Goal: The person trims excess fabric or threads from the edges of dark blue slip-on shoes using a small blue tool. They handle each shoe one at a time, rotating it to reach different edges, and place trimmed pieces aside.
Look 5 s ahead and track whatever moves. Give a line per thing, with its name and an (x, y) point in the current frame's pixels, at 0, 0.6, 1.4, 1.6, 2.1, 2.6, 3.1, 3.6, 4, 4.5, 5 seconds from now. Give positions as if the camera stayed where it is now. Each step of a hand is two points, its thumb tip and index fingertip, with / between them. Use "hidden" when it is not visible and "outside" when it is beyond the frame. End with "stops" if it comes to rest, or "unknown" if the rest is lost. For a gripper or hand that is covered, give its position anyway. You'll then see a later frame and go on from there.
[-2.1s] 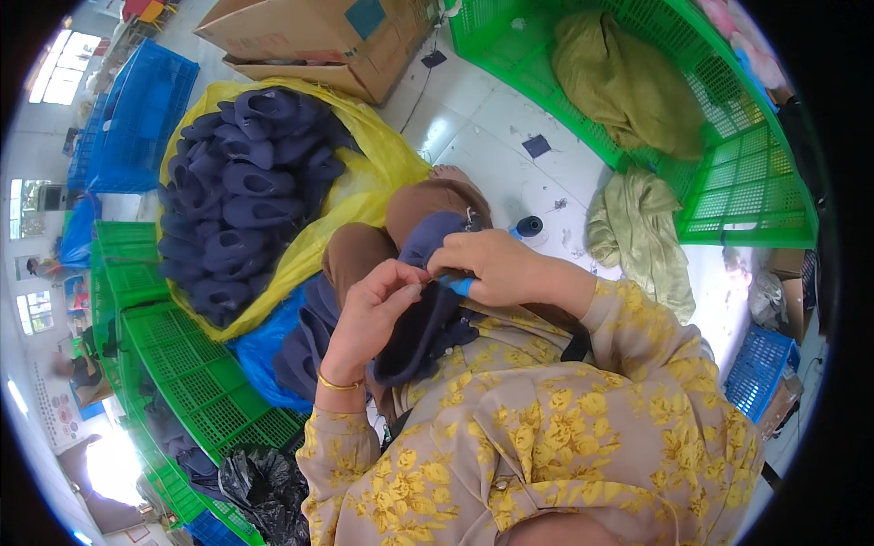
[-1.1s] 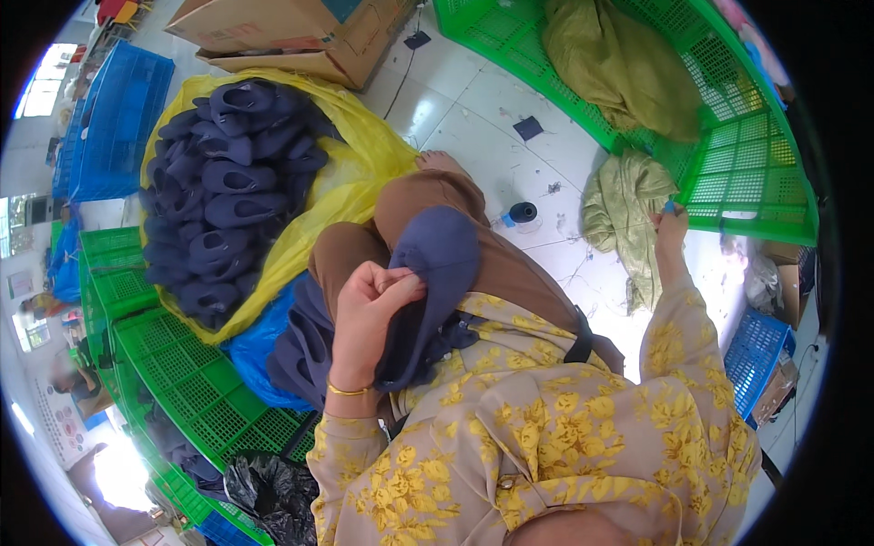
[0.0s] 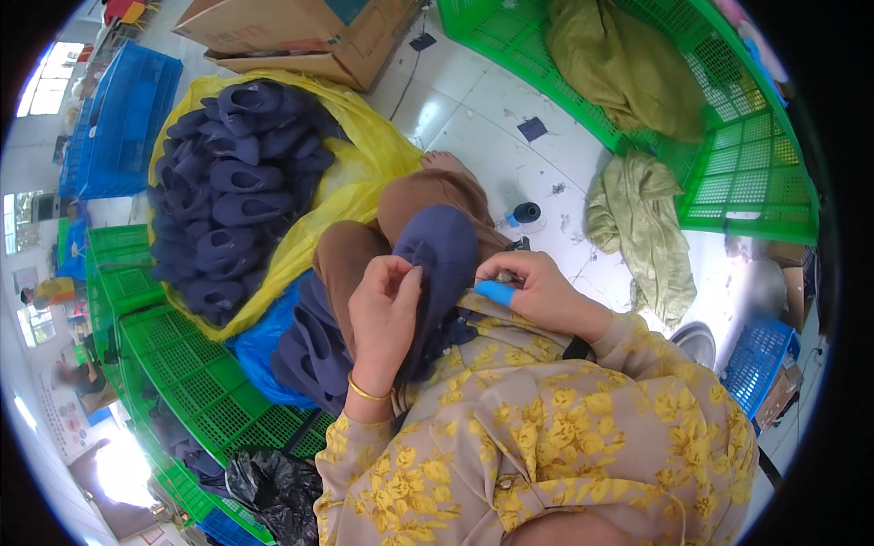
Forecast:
dark blue slip-on shoe: (434, 273) (425, 261) (412, 271) (433, 265) (436, 267) (439, 261) (430, 276) (428, 283) (406, 284) (163, 442) hidden
small thread snips: (503, 278) (465, 279) (482, 230) (590, 170) (713, 176) (770, 175) (487, 255) (462, 258) (528, 225) (574, 184) hidden
left hand: (415, 269)/(411, 273) (442, 300)/(444, 303) (440, 293)/(441, 284) (428, 279)/(427, 274) (425, 269)/(425, 262) (429, 264)/(432, 259) (411, 262)/(409, 266) (418, 264)/(415, 267) (377, 346)/(372, 341) (185, 443)/(181, 435) (335, 362)/(335, 356)
right hand: (484, 293)/(482, 284) (480, 287)/(442, 276) (467, 226)/(462, 222) (589, 154)/(586, 155) (714, 171)/(715, 163) (769, 168)/(767, 163) (485, 267)/(479, 245) (461, 281)/(462, 266) (524, 216)/(520, 226) (574, 170)/(565, 175) (782, 149)/(783, 136)

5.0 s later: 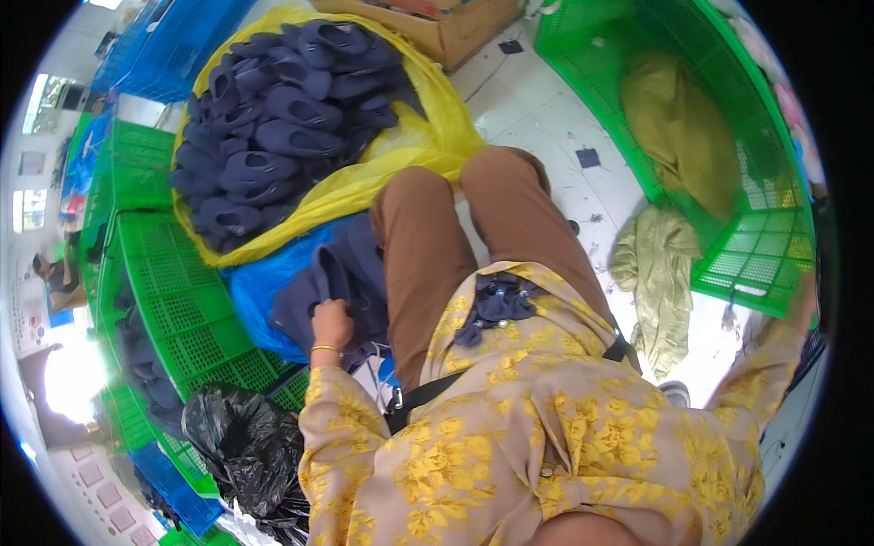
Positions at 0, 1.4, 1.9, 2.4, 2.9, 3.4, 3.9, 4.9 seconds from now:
dark blue slip-on shoe: (332, 284) (505, 247) (496, 237) (488, 247) (491, 250) (468, 250) stops
small thread snips: hidden (577, 247) (567, 265) (546, 171) (562, 180) (578, 253) (597, 288) (590, 327)
dark blue fabric bow: hidden (545, 257) (528, 268) (534, 168) (521, 178) (517, 252) (522, 300) (524, 333)
left hand: (342, 319)/(342, 312) (482, 237)/(482, 237) (510, 249)/(517, 250) (429, 213)/(418, 195) (473, 233)/(461, 202) (513, 267)/(509, 239) (507, 307)/(517, 288) (490, 337)/(519, 326)
right hand: (799, 237)/(803, 226) (547, 261)/(547, 246) (541, 277)/(539, 261) (542, 169)/(538, 151) (549, 180)/(547, 177) (549, 259)/(547, 237) (579, 298)/(572, 276) (584, 330)/(558, 321)

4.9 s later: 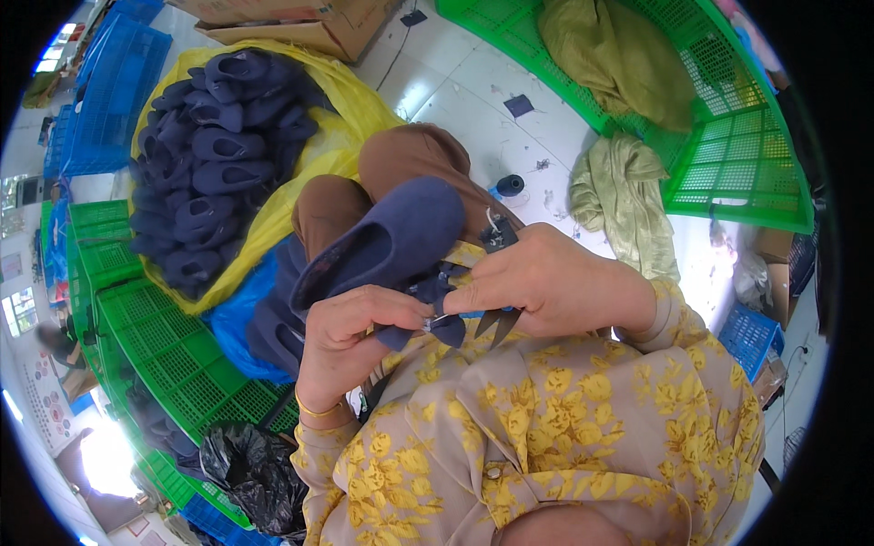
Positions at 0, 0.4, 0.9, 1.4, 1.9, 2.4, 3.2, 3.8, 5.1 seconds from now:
small thread snips: (500, 307) (500, 314) (497, 324) (502, 332) (503, 338) (503, 335) (491, 328) (483, 307) (470, 296)
dark blue fabric bow: (425, 329) (430, 335) (435, 344) (449, 354) (453, 353) (455, 349) (453, 343) (452, 314) (444, 299)
left hand: (399, 336)/(418, 322) (406, 343)/(422, 332) (414, 348)/(428, 336) (443, 354)/(445, 345) (448, 355)/(449, 344) (452, 354)/(450, 340) (452, 346)/(451, 331) (451, 317)/(455, 309) (444, 298)/(444, 296)
right hand: (497, 310)/(454, 311) (502, 315)/(458, 319) (506, 319)/(461, 329) (513, 334)/(466, 342) (506, 341)/(463, 347) (516, 340)/(462, 340) (498, 334)/(468, 335) (474, 316)/(470, 305) (466, 302)/(449, 298)

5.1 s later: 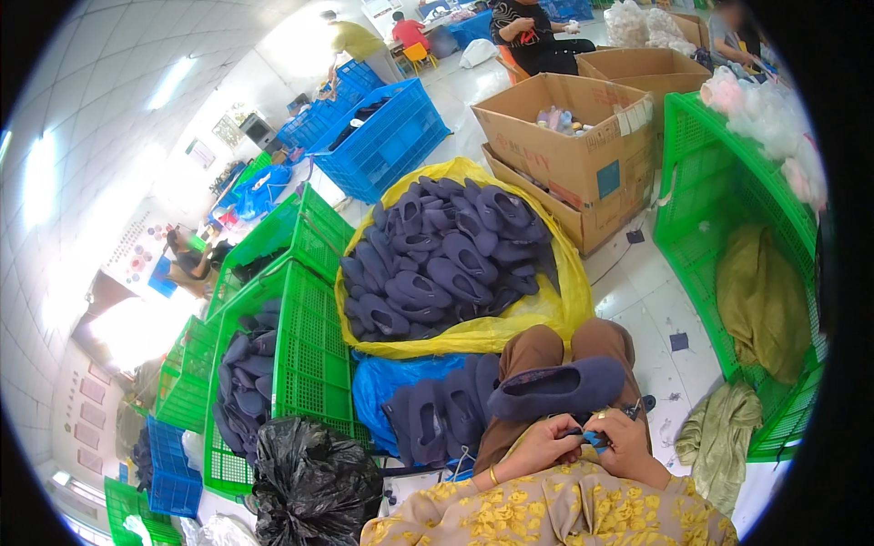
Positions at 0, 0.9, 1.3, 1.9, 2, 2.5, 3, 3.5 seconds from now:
small thread snips: (601, 437) (763, 347) (715, 377) (617, 416) (620, 401) (611, 401) (606, 403) (604, 402)
dark blue fabric bow: (582, 435) (586, 427) (577, 416) (599, 406) (602, 393) (589, 394) stops
left hand: (580, 437)/(580, 437) (580, 430)/(583, 421) (572, 408)/(574, 404) (575, 398)/(578, 395) (557, 378)/(558, 377) (572, 393)/(578, 395) (570, 393)/(574, 392) (574, 385)/(574, 391)
right hand: (595, 442)/(591, 431) (771, 336)/(766, 334) unknown

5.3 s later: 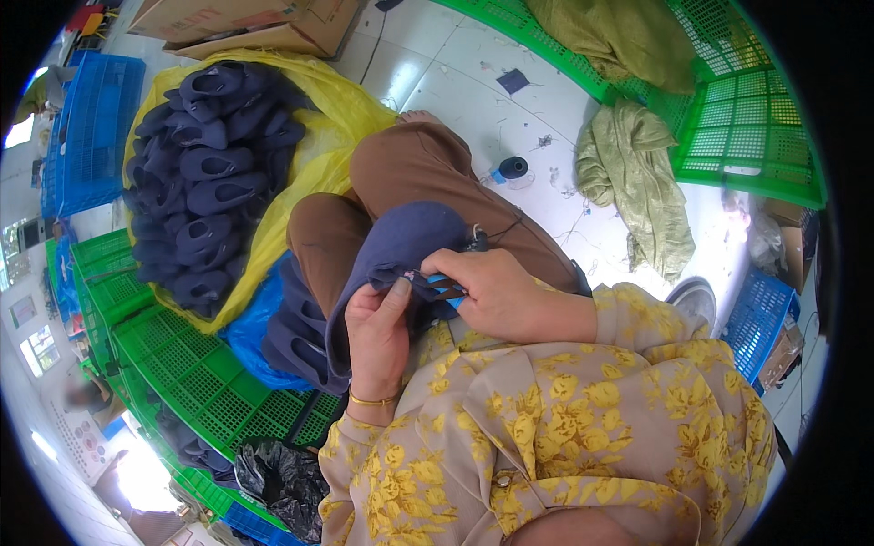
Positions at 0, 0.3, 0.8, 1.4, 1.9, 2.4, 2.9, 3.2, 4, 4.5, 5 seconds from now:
dark blue slip-on shoe: (392, 262) (390, 263) (389, 264) (384, 266) (389, 274) (397, 274) (388, 278) (388, 277) (386, 279) stops
small thread snips: (451, 284) (443, 282) (438, 284) (437, 277) (617, 70) hidden (484, 242) (479, 241) (466, 247) (461, 265) (464, 252)
dark blue fabric bow: (407, 277) (405, 277) (404, 281) (407, 283) (410, 284) (417, 286) (420, 288) (421, 289) (430, 281) (438, 278) (438, 273)
left hand: (403, 281)/(405, 266) (400, 283)/(403, 264) (399, 286)/(402, 260) (419, 290)/(420, 268) (411, 289)/(414, 272) (416, 293)/(422, 278) (414, 294)/(419, 277) (416, 293)/(423, 279) (430, 292)/(419, 286) (419, 282)/(421, 279) (420, 277)/(431, 265)
right hand: (453, 296)/(434, 272) (447, 287)/(425, 267) (448, 294)/(427, 268) (438, 278)/(416, 261) (620, 44)/(587, 26) (740, 62)/(728, 42) (488, 295)/(440, 278) (477, 300)/(460, 287) (466, 299)/(458, 289) (476, 262)/(447, 260) (475, 249)/(442, 253)

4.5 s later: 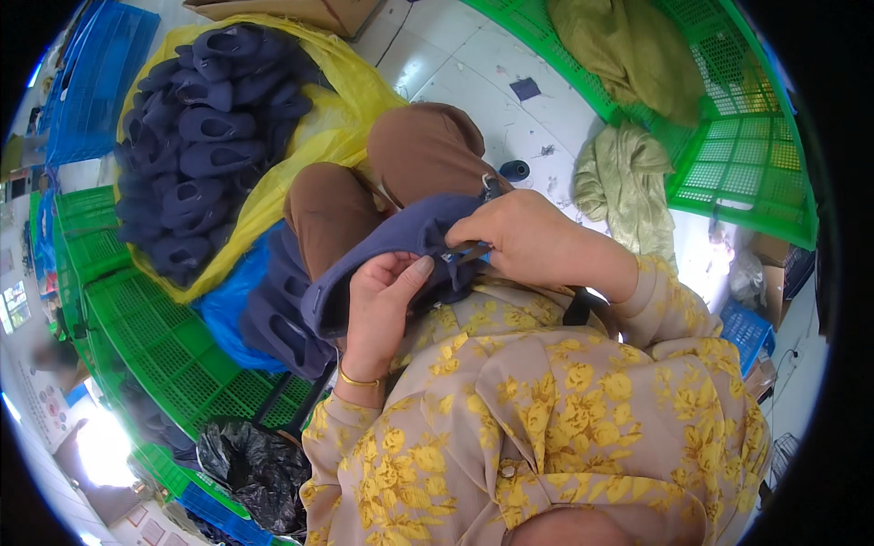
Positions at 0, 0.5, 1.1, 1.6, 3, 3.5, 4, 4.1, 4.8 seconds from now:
dark blue slip-on shoe: (386, 254) (385, 253) (372, 254) (369, 262) (326, 235) (327, 249) (325, 257) (327, 258) (335, 255)
small thread snips: (471, 248) (475, 236) (451, 232) (439, 233) (479, 137) (750, 53) (392, 291) (395, 294) (414, 305)
dark blue fabric bow: (445, 259) (447, 254) hidden hidden hidden (378, 304) (363, 315) (365, 317) (373, 326)
left hand: (426, 261)/(427, 260) (428, 256)/(440, 245) (428, 250)/(436, 252) (421, 246)/(429, 243) (367, 314)/(349, 295) (373, 318)/(364, 302) (371, 325)/(345, 316) (371, 327)/(348, 317) (373, 335)/(362, 325)
right hand: (486, 248)/(457, 243) (487, 235)/(453, 235) (440, 248)/(444, 215) (435, 259)/(413, 240) (462, 126)/(447, 122) (736, 31)/(735, 22) (389, 298)/(370, 291) (394, 300)/(372, 293) (417, 308)/(389, 311)

